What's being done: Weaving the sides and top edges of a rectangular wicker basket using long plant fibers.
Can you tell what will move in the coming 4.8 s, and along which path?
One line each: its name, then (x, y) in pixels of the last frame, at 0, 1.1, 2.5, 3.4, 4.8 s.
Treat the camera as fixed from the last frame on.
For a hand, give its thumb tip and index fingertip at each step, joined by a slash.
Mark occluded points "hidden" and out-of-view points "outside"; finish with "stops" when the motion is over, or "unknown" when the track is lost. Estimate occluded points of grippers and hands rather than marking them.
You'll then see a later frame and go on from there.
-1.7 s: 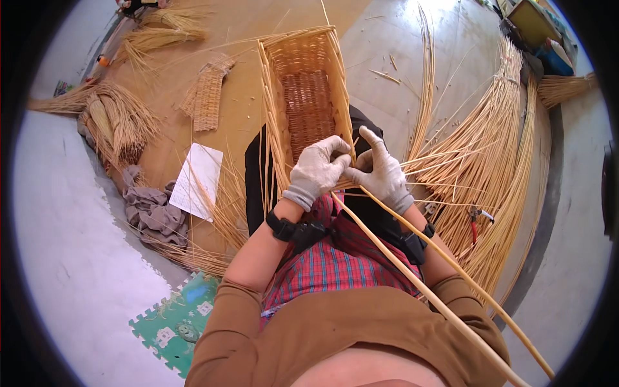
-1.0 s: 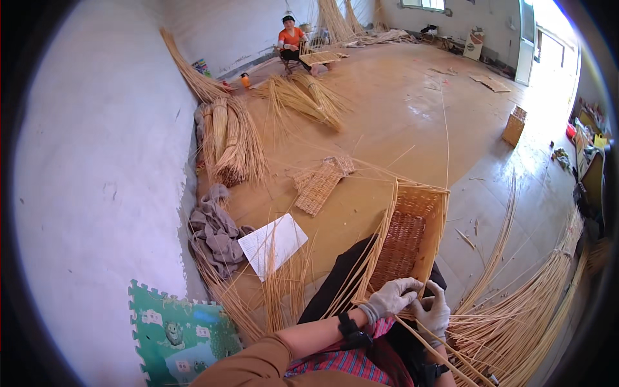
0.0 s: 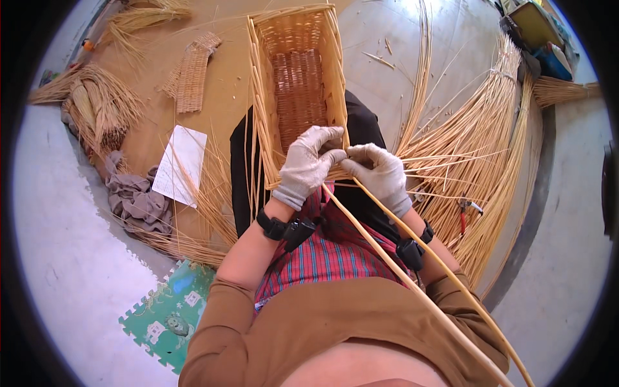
long pale willow rod: (418, 288) (449, 259) (433, 144) (326, 23) (326, 81)
left hand: (342, 154)/(341, 131) (315, 164)/(339, 130) (326, 175)/(347, 164) (348, 179)/(344, 170) (351, 169)/(349, 164)
right hand: (345, 163)/(349, 153) (360, 156)/(360, 135) (404, 150)/(408, 146) (336, 26)/(329, 22) (343, 117)/(331, 99)

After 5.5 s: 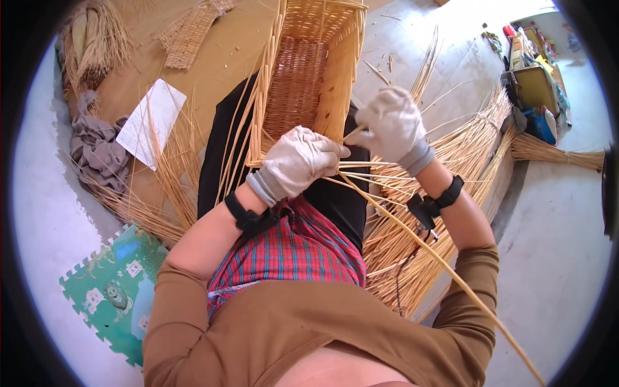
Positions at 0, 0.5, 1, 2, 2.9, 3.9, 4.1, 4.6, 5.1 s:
rectangular wicker basket: (306, 81) (308, 79) (312, 81) (309, 80) (309, 81) (281, 75) (289, 72) (284, 79) (292, 90)
long pale willow rod: (356, 132) (345, 116) (316, 114) (326, 119) (367, 104) hidden hidden hidden hidden
long yellow willow rod: (450, 269) (450, 269) (450, 269) (450, 269) (450, 269) (396, 72) (366, 69) (325, 75) (329, 114)
left hand: (332, 172)/(334, 165) (336, 169)/(336, 165) (289, 116)/(302, 113) (304, 119)/(312, 120) (335, 158)/(343, 143) (296, 158)/(313, 144) (296, 159)/(310, 149) (312, 162)/(311, 148) (313, 163)/(311, 147)
right hand: (355, 135)/(363, 118) (350, 113)/(365, 109) (366, 106)/(375, 93) (365, 111)/(356, 104) (392, 101)/(392, 100) (340, 136)/(341, 137) (337, 137)/(338, 140) (310, 139)/(317, 140) (379, 306)/(361, 303)

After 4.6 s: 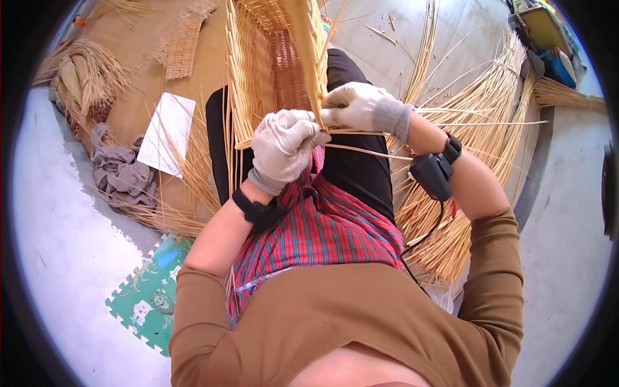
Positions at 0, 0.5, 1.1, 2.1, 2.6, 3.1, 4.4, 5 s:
rectangular wicker basket: (277, 63) (286, 72) (291, 76) (288, 63) (289, 66) (287, 61) (288, 55) (287, 52)
long yellow willow rod: (306, 48) (314, 89) (305, 88) (248, 66) (246, 238) stops
left hand: (324, 138)/(320, 125) (326, 139)/(320, 123) (326, 131)/(317, 125) (333, 136)/(327, 120) (332, 146)/(342, 117) (327, 145)/(336, 124) (333, 73)/(327, 71) (340, 82)/(341, 75)
right hand: (317, 116)/(327, 115) (394, 286)/(377, 284) (461, 263)/(423, 260) (315, 69)/(332, 79) (335, 58)/(331, 40) (334, 79)/(334, 53) (376, 56)/(366, 41) (355, 73)/(364, 71)

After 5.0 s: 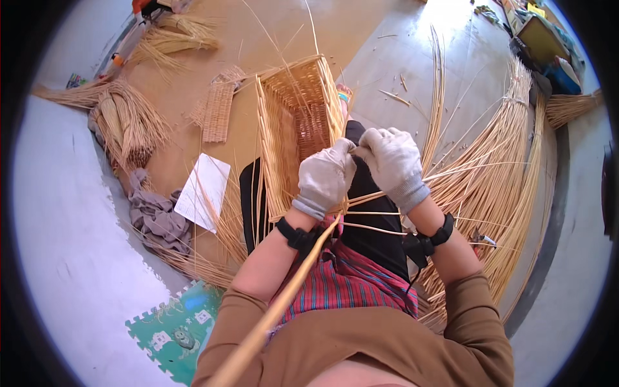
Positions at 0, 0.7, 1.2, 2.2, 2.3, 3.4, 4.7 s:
rectangular wicker basket: (302, 134) (301, 134) (301, 136) (303, 134) (303, 133) (305, 143) (315, 143)
long yellow willow rod: (280, 305) (280, 305) (280, 305) (280, 305) (280, 305) (304, 117) (309, 68)
left hand: (349, 157)/(350, 151) (322, 156)/(321, 155) (320, 154)/(323, 156) (338, 151)/(341, 146) (338, 150)/(340, 146) (340, 212)/(341, 206) (359, 186)/(346, 154)
right hand: (360, 148)/(368, 146) (329, 163)/(331, 141) (327, 163)/(331, 149) (340, 195)/(345, 192) (339, 196)/(344, 193) (334, 196)/(358, 194) (340, 74)/(344, 69)

